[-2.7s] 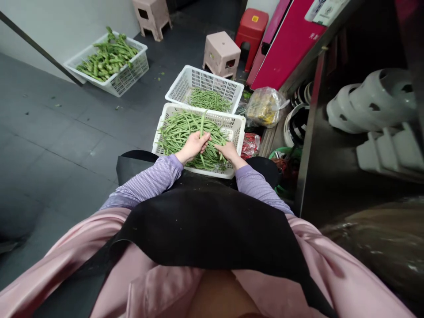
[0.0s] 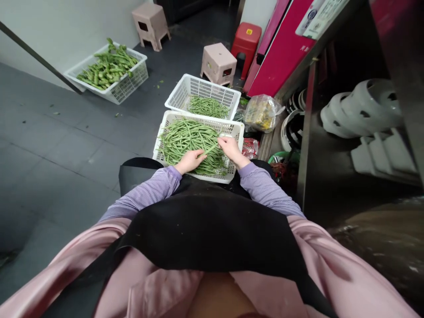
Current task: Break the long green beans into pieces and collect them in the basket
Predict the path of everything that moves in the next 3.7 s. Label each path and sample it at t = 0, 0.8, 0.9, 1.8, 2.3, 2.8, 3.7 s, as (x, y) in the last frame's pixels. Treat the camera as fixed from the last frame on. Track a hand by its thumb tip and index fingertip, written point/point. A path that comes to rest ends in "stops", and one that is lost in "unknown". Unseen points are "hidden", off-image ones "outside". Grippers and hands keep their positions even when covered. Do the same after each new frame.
long green bean: (211, 149) (201, 151) (204, 154) (214, 153) (209, 160) (223, 158) (214, 157)
left hand: (207, 156)/(206, 158) (199, 139)/(197, 140) (199, 136)/(195, 143) (214, 148)/(209, 153) (202, 154)/(203, 154) (201, 172)/(199, 174) (210, 162)/(207, 167)
right hand: (214, 139)/(219, 147) (208, 164)/(208, 166) (207, 166)/(208, 168) (215, 152)/(219, 154) (208, 156)/(212, 160) (218, 150)/(224, 152) (212, 151)/(217, 151)

